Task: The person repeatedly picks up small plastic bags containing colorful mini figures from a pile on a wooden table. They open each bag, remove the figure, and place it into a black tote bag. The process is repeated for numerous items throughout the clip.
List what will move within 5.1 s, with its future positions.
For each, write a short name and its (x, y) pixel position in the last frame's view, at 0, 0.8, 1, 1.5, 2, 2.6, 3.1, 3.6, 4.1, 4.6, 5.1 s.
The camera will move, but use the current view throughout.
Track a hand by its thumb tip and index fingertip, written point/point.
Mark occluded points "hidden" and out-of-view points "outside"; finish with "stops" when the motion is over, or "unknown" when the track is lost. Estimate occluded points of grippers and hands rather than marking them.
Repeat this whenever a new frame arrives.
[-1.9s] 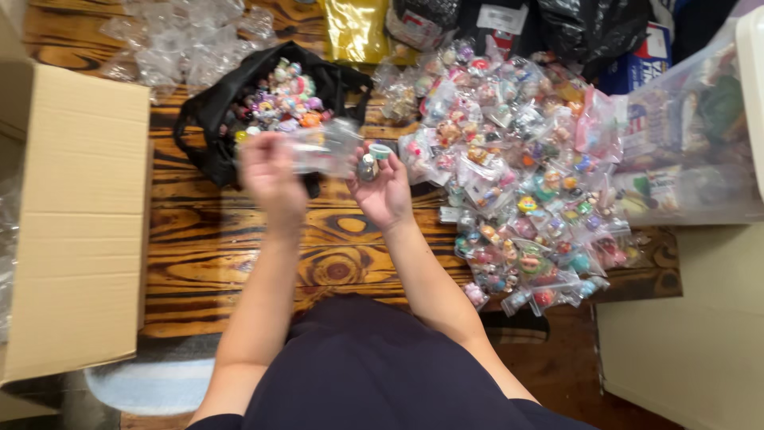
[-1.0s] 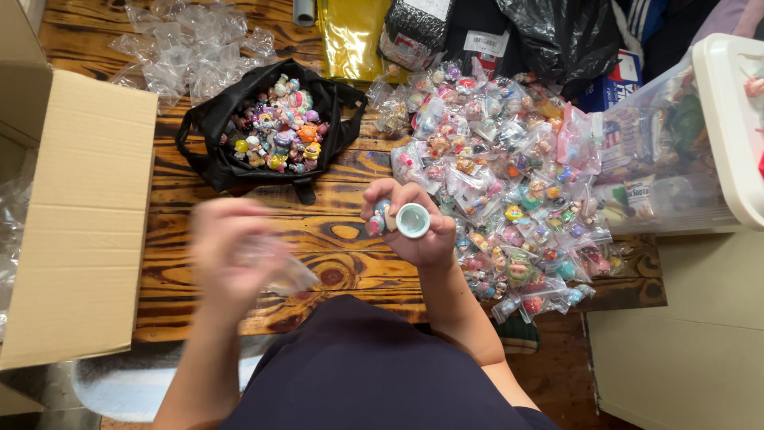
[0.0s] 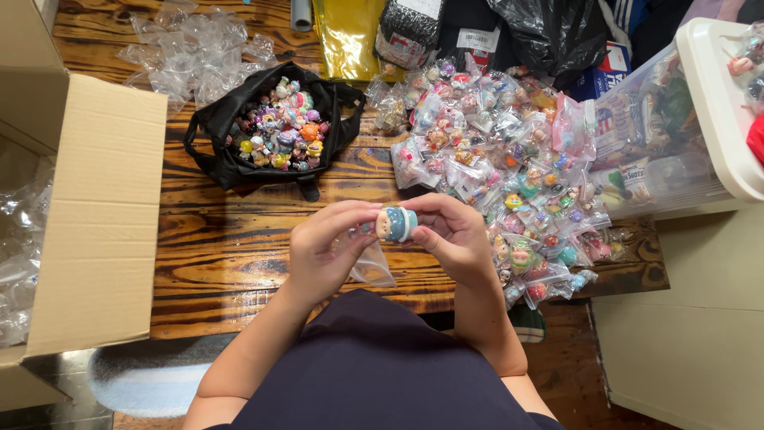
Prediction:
clear zip bag with red-edged sticker: (369, 260) (381, 268) (385, 268) (383, 263) (385, 273) (370, 187) (370, 190) (22, 196) hidden hidden hidden
blue-haired mini figure: (389, 223) (389, 232) (390, 233) (390, 225) (394, 225) (428, 205) (436, 206) (440, 203) (413, 183) (425, 199) (411, 143)
light blue cup-shaped figure base: (407, 223) (401, 232) (399, 232) (406, 223) (407, 228) (437, 218) (446, 219) (448, 214) (420, 189) (432, 202) (422, 147)
left hand: (375, 237)/(374, 212) (387, 250)/(389, 225) (389, 248)/(388, 222) (386, 242)/(381, 217) (394, 240)/(389, 205) (336, 197)/(327, 188) (336, 197)/(331, 196) (29, 232)/(19, 236) (164, 168)/(123, 148) (224, 47)/(220, 44) (268, 73)/(310, 55)
right hand: (416, 229)/(404, 204) (405, 238)/(396, 217) (405, 232)/(394, 215) (413, 226)/(404, 204) (413, 235)/(396, 201) (450, 214)/(437, 185) (461, 219)/(443, 185) (460, 209)/(437, 186) (418, 189)/(415, 170) (438, 197)/(421, 190) (436, 148)/(404, 125)

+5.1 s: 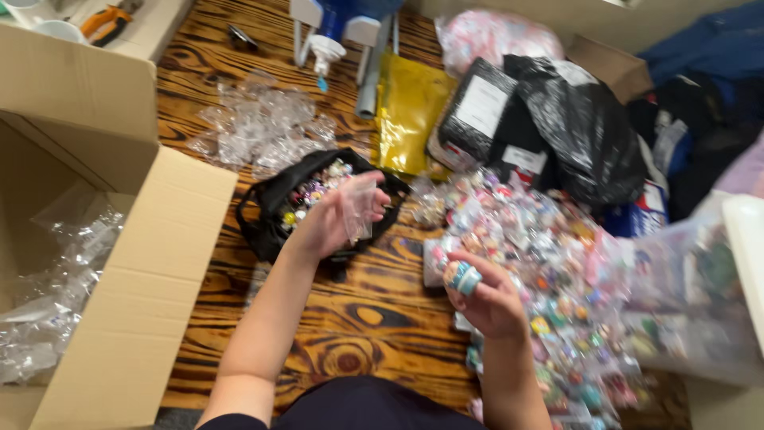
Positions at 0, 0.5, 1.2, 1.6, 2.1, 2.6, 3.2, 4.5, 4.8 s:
blue-haired mini figure: (458, 275) (463, 342) (431, 357) (433, 362) (420, 344) (409, 327) (425, 338) (415, 343) (400, 349)
light blue cup-shaped figure base: (469, 282) (481, 344) (446, 355) (434, 343) (421, 329) (410, 316) (425, 327) (417, 333) (401, 341)
small clear zip bag: (359, 205) (428, 344) (428, 376) (429, 370) (416, 318) (410, 323) (424, 334) (415, 341) (400, 347)
left hand: (339, 193)/(379, 179) (433, 375)/(440, 316) (439, 391)/(432, 335) (438, 381)/(437, 337) (409, 311)/(411, 284) (406, 292)/(403, 287) (417, 311)/(413, 306) (415, 314)/(407, 313) (395, 324)/(388, 322)
right hand: (485, 288)/(454, 254) (498, 351)/(464, 313) (457, 354)/(453, 327) (435, 358)/(435, 325) (421, 340)/(432, 316) (432, 314)/(433, 312) (427, 314)/(434, 311) (427, 321)/(432, 316) (418, 337)/(429, 336)

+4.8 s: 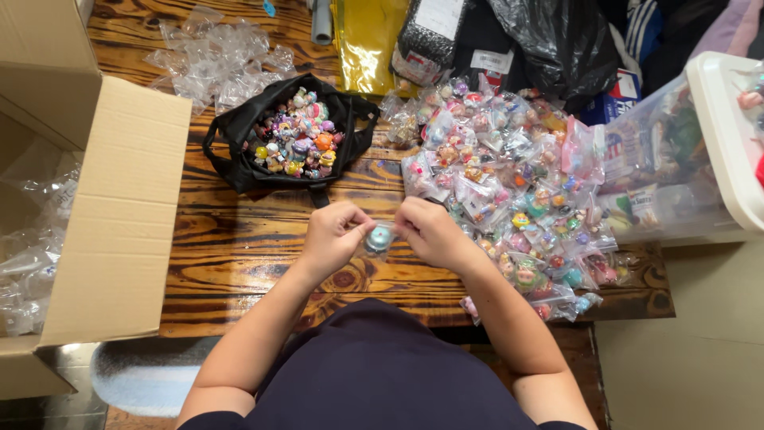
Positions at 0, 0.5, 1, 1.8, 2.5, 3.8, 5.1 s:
blue-haired mini figure: (378, 241) (304, 158) (258, 107) (252, 115) stops
light blue cup-shaped figure base: (378, 235) (308, 157) (265, 109) (261, 114) stops
small clear zip bag: (378, 240) (304, 158) (258, 107) (254, 115) stops
clear bag with white 160 label: hidden hidden hidden hidden (453, 177) (406, 268) (405, 232)
pink, black and white mini figure: hidden hidden hidden hidden hidden (396, 291) (378, 249)
left hand: (372, 222)/(365, 221) (258, 118)/(255, 121) (263, 116)/(257, 112) (367, 183)/(369, 171) (437, 201)/(427, 148) (407, 264)/(405, 277) (372, 227)/(370, 220)
right hand: (394, 230)/(405, 227) (446, 206)/(447, 210) (539, 180)/(557, 173) (503, 147)/(510, 146) (480, 184)/(476, 170) (410, 274)/(412, 267) (401, 244)/(405, 223)

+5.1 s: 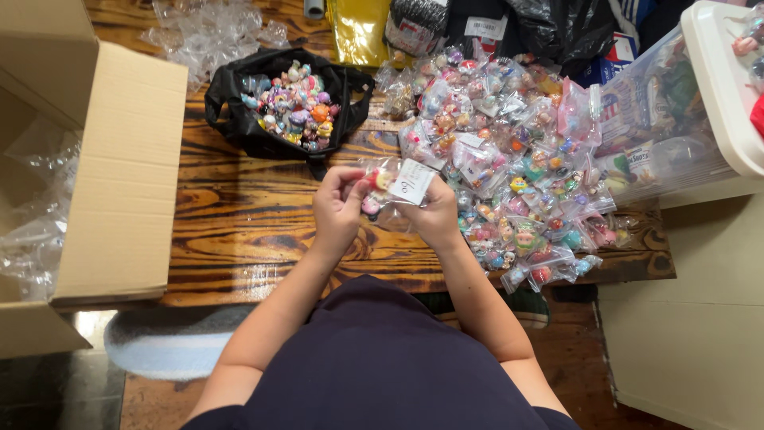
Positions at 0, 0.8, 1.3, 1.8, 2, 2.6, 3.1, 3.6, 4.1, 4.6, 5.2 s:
clear bag with white 160 label: (398, 189) (382, 189) (359, 188) (347, 189) (330, 185) (275, 135) (322, 133) (212, 134) (22, 217) hidden hidden
red and cream mini figure: (381, 179) (367, 180) (401, 182) (384, 173) (364, 162) (271, 112) stops
pink, black and white mini figure: (371, 205) (358, 206) (334, 202) (326, 202) (310, 198) (261, 158) (307, 151) (327, 141) (311, 132) hidden hidden
left hand: (365, 183)/(363, 177) (347, 182)/(347, 179) (324, 173)/(328, 177) (319, 174)/(322, 176) (302, 172)/(306, 174) (238, 141)/(242, 142) (284, 125)/(282, 127) (161, 154)/(161, 154) (31, 243)/(16, 265) (179, 200)/(172, 194) (356, 231)/(356, 222)
right hand: (394, 201)/(397, 181) (377, 205)/(382, 172) (409, 194)/(408, 169) (386, 182)/(387, 160) (367, 171)/(371, 150) (309, 119)/(303, 112) (321, 161)/(308, 143) (326, 155)/(328, 127) (314, 131)/(314, 123) (453, 252)/(451, 245) (473, 285)/(475, 290)

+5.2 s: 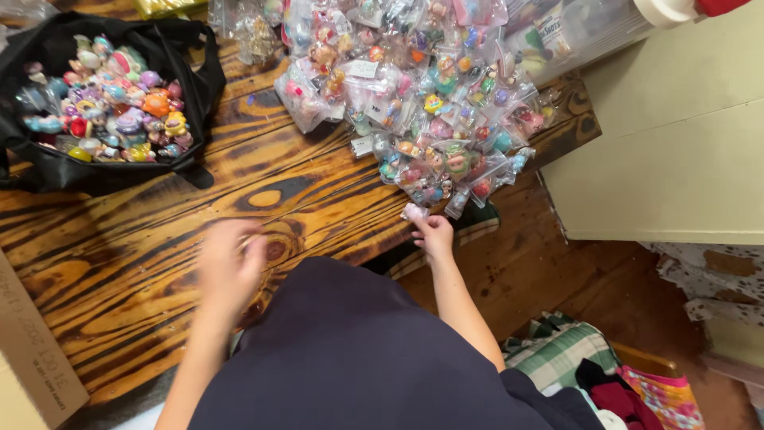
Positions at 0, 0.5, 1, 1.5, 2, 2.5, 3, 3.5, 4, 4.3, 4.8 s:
tiny clear plastic bag: (414, 215) (357, 222) (341, 225) (330, 218) (324, 229) (211, 199) outside hidden hidden hidden hidden
pale pink mini figure: (412, 213) (356, 218) (341, 222) (332, 219) (333, 229) (364, 220) (212, 124) hidden hidden hidden hidden
small clear zip bag: (457, 203) (457, 203) (457, 203) (457, 203) (457, 203) (457, 203) (457, 203) (457, 203) (457, 203) (451, 199) (422, 228)
magenta and light blue mini figure: (457, 201) (457, 201) (457, 201) (457, 201) (457, 201) (457, 201) (457, 201) (457, 201) (457, 201) (461, 195) (448, 236)
left hand: (263, 242)/(258, 231) (345, 230)/(334, 218) (340, 239)/(329, 240) (327, 237)/(309, 218) (307, 231)/(304, 228) (199, 215)/(156, 195) (36, 158)/(7, 144) outside (232, 196)/(232, 185) (265, 200)/(268, 187) (399, 244)/(387, 238)
right hand: (416, 217)/(419, 220) (360, 232)/(362, 231) (345, 248)/(350, 242) (347, 222)/(357, 219) (351, 226)/(343, 212) (375, 216)/(367, 204) (228, 121)/(226, 117) (210, 133)/(199, 131) (462, 220)/(452, 229) (451, 203)/(445, 207) (419, 214)/(422, 209)

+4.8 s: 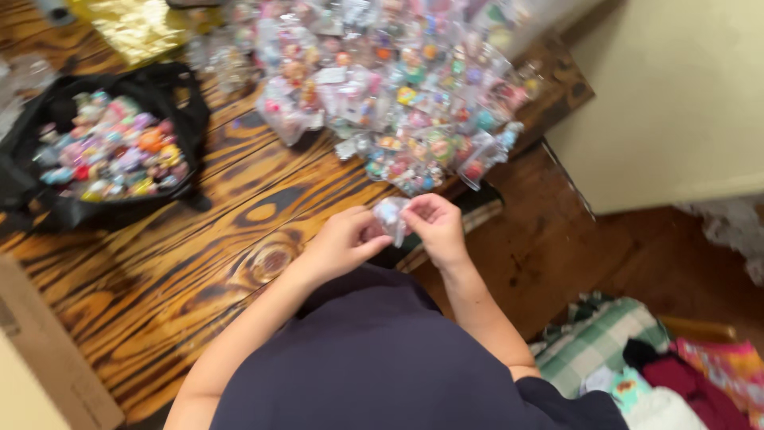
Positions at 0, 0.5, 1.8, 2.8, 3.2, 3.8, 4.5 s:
small clear zip bag: (392, 219) (307, 275) (165, 274) (167, 274) (131, 289) (139, 239) outside
magenta and light blue mini figure: (389, 214) (302, 273) (160, 277) (161, 279) (126, 289) (208, 226) (100, 157)
left hand: (385, 242)/(373, 238) (348, 248)/(346, 242) (295, 215)/(283, 214) (252, 215)/(245, 214) (260, 221)/(242, 203) (204, 231)/(182, 219) (48, 220)/(5, 206)
right hand: (405, 211)/(408, 206) (342, 228)/(345, 222) (297, 205)/(277, 189) (307, 222)/(291, 193) (314, 214)/(297, 191) (324, 212)/(312, 191) (266, 175)/(254, 163)

